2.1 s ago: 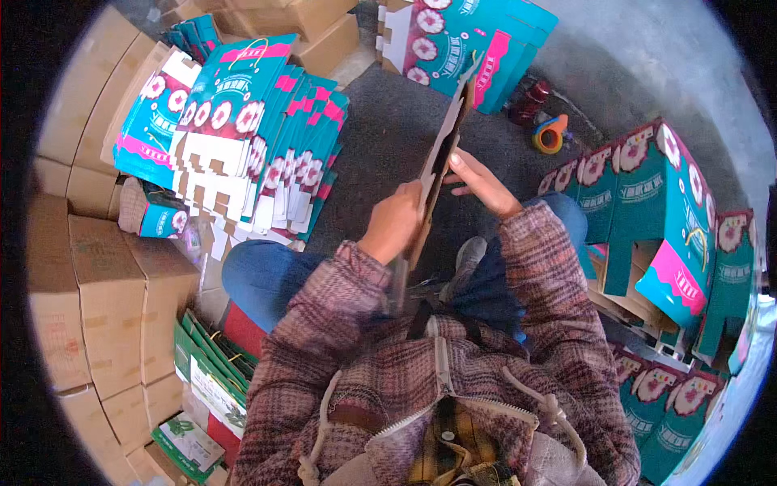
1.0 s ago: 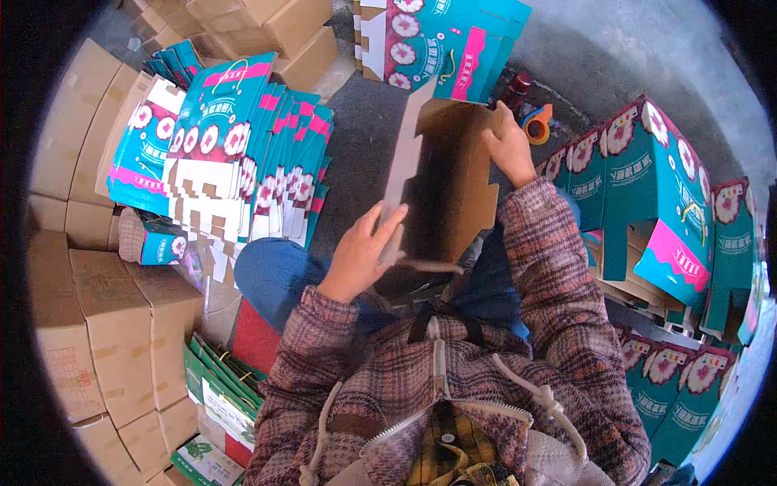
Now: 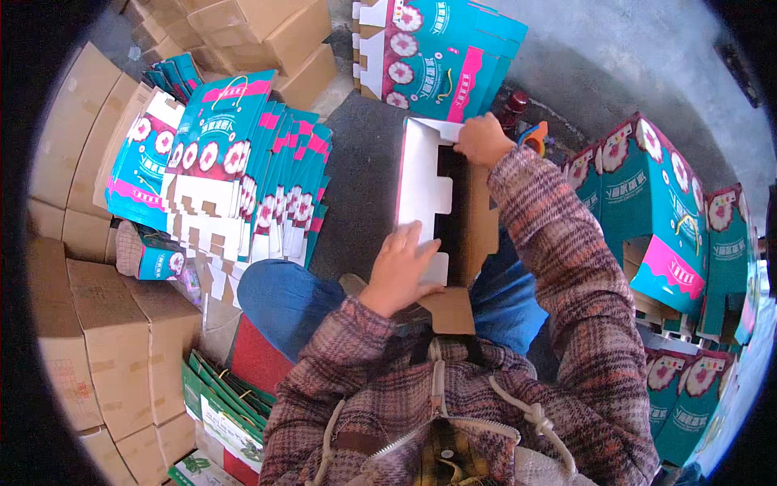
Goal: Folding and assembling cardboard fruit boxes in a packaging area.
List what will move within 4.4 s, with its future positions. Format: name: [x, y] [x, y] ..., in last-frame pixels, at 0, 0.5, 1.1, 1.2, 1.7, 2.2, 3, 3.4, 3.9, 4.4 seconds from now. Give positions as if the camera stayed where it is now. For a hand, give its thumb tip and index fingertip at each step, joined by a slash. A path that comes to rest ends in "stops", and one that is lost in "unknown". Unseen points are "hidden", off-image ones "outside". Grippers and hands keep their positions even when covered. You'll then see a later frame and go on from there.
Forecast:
teal and pink cardboard fruit box: [447, 204] [445, 201] [421, 203] [413, 199] [406, 188] [406, 190] [410, 230] [397, 168] [413, 202] [419, 224]
left hand: [436, 281]/[438, 236] [422, 272]/[413, 249] [400, 271]/[403, 252] [382, 260]/[381, 246] [395, 243]/[382, 214] [395, 247]/[385, 219] [323, 226]/[345, 223] [307, 212]/[318, 205] [336, 229]/[340, 216] [352, 226]/[356, 225]
right hand: [459, 147]/[472, 141] [465, 148]/[464, 129] [482, 162]/[487, 156] [480, 168]/[486, 167] [445, 208]/[434, 173] [444, 209]/[436, 179] [467, 157]/[463, 177] [498, 132]/[476, 146] [477, 164]/[476, 177] [451, 191]/[471, 194]

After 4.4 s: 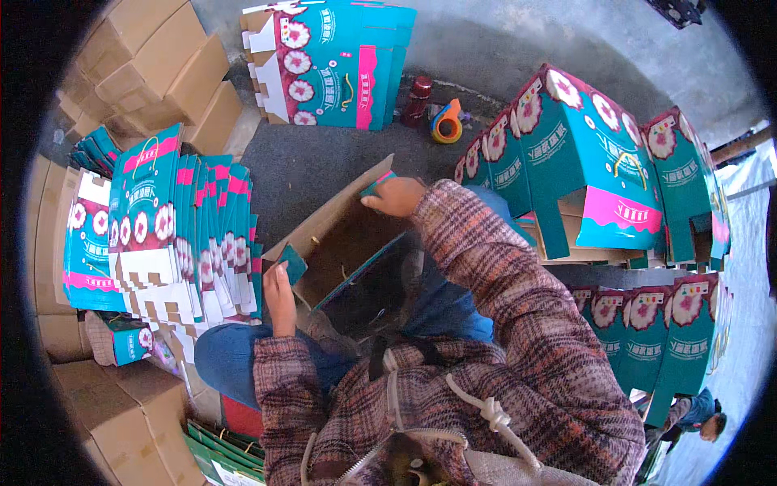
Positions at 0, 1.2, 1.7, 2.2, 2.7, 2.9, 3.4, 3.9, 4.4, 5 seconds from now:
teal and pink cardboard fruit box: [342, 243] [343, 251] [343, 250] [344, 250] [351, 239] [329, 225] [607, 133] [658, 164] [630, 203] [630, 203]
left hand: [280, 265]/[284, 261] [281, 286]/[285, 282] [319, 289]/[294, 273] [316, 284]/[297, 269] [310, 272]/[318, 271] [283, 278]/[289, 268] [515, 175]/[496, 124] [599, 190]/[612, 135] [497, 216]/[499, 184] [463, 214]/[461, 195]
right hand: [364, 201]/[386, 197] [385, 203]/[379, 173] [392, 208]/[377, 169] [403, 236]/[397, 206] [388, 206]/[404, 183] [370, 196]/[394, 153] [665, 202]/[688, 189] [675, 223]/[683, 224] [588, 284]/[590, 281] [551, 321]/[539, 317]

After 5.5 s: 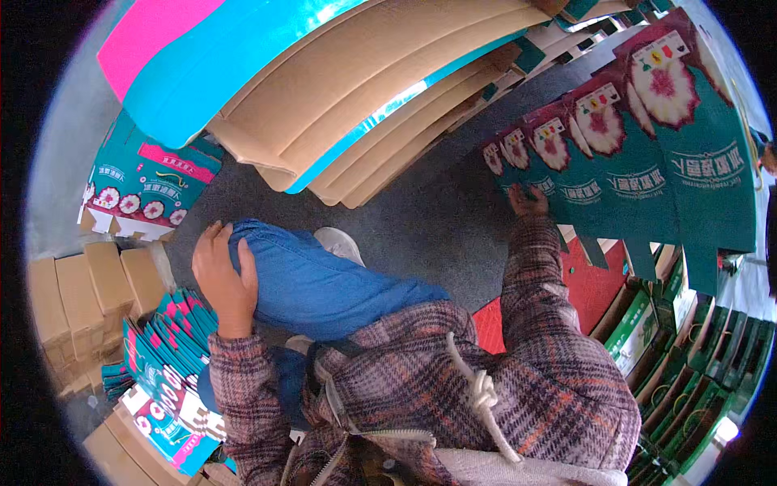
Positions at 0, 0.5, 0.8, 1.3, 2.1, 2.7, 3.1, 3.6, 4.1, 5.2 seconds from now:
teal and pink cardboard fruit box: [291, 61] [291, 61] [291, 61] [291, 61] [306, 127] [461, 154] [591, 250] [639, 236] [646, 207] [484, 311]
stack of assembled teal boxes: [382, 128] [382, 128] [382, 128] [382, 128] [359, 177] [368, 212] [454, 255] [503, 240] [512, 227] [457, 239]
stack of assembled teal boxes: [607, 170] [574, 163] [558, 168] [368, 58] stops
left hand: [238, 241]/[225, 223] [220, 269]/[209, 252] unknown
right hand: [529, 181]/[515, 179] [528, 172]/[516, 172] [532, 159]/[519, 164] [461, 158]/[440, 173] [379, 149]/[360, 161] [407, 257]/[394, 270] [457, 282]/[442, 291] [506, 279]/[489, 286] [516, 274]/[501, 282] [248, 254]/[251, 257]

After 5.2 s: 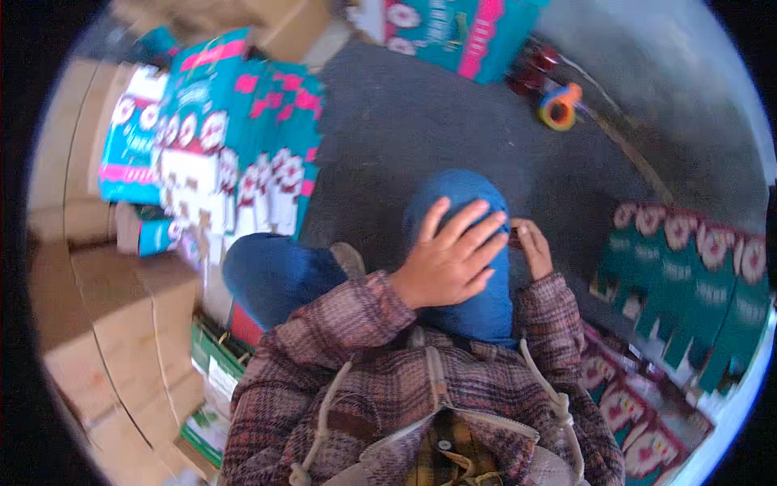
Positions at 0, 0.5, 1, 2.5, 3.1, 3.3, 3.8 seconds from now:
teal and pink cardboard fruit box: [194, 115] [179, 135] [191, 128] [183, 108] [228, 122] [250, 125] [334, 146]
left hand: [485, 269]/[502, 236] [211, 194]/[214, 194] [187, 167]/[189, 167] [218, 140]/[205, 127] [245, 158]/[237, 145] [283, 171]/[280, 162] [224, 243]/[203, 217]
right hand: [520, 226]/[507, 223] [421, 225]/[403, 211] [424, 196]/[413, 180] [486, 198]/[499, 195] [471, 149]/[471, 155] [318, 118]/[325, 133] [419, 78]/[405, 83]

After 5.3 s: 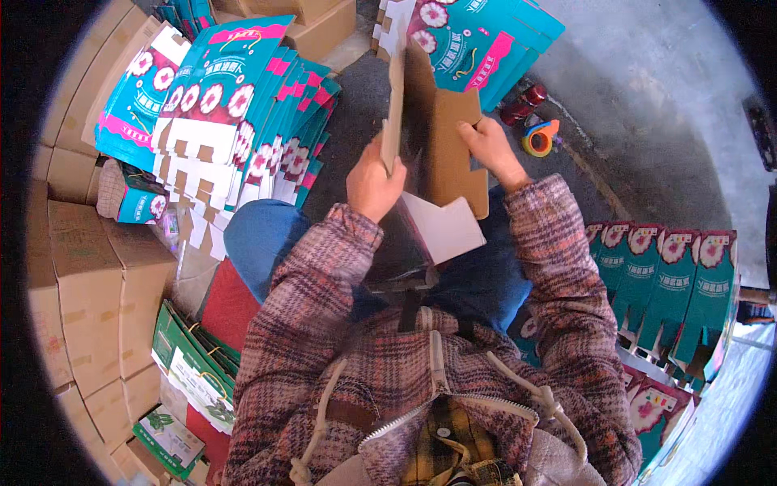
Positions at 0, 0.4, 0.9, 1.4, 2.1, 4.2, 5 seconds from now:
teal and pink cardboard fruit box: [435, 152] [439, 135] [433, 153] [437, 147] [421, 160] [417, 160] [414, 169]
left hand: [397, 158]/[391, 136] [377, 206]/[387, 165] [408, 229]/[418, 185] [431, 216]/[422, 188] [390, 230]/[400, 210] [318, 171]/[331, 163] [347, 166]/[339, 160]
right hand: [457, 121]/[455, 121] [486, 88]/[483, 91] [466, 99]/[466, 102] [472, 100]/[472, 98] [512, 81]/[489, 92] [504, 112]/[491, 116] [468, 145]/[474, 133]

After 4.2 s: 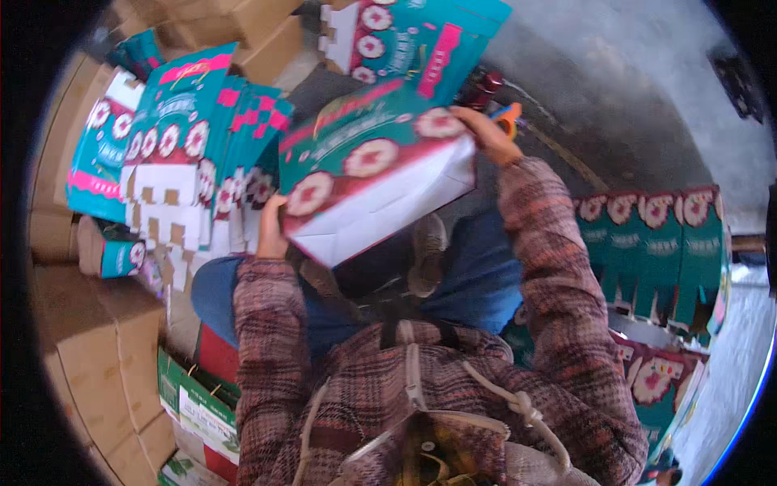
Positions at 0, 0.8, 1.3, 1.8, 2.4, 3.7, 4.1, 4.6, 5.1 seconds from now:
teal and pink cardboard fruit box: [376, 170] [376, 179] [377, 173] [371, 173] [385, 172] [473, 162] [517, 214] [521, 208] [537, 204]
left hand: [281, 197]/[294, 187] [309, 188]/[301, 183] [330, 189]/[314, 185] [292, 184]/[296, 178] [340, 195]/[333, 185] [400, 175]/[406, 172] [462, 199]/[465, 199] unknown
right hand: [458, 106]/[445, 113] [427, 146]/[432, 132] [426, 93]/[432, 110] [424, 153]/[433, 123] [449, 163]/[440, 162] [521, 193]/[530, 186] [542, 248]/[554, 258] [470, 216]/[500, 199] [493, 210]/[520, 194]

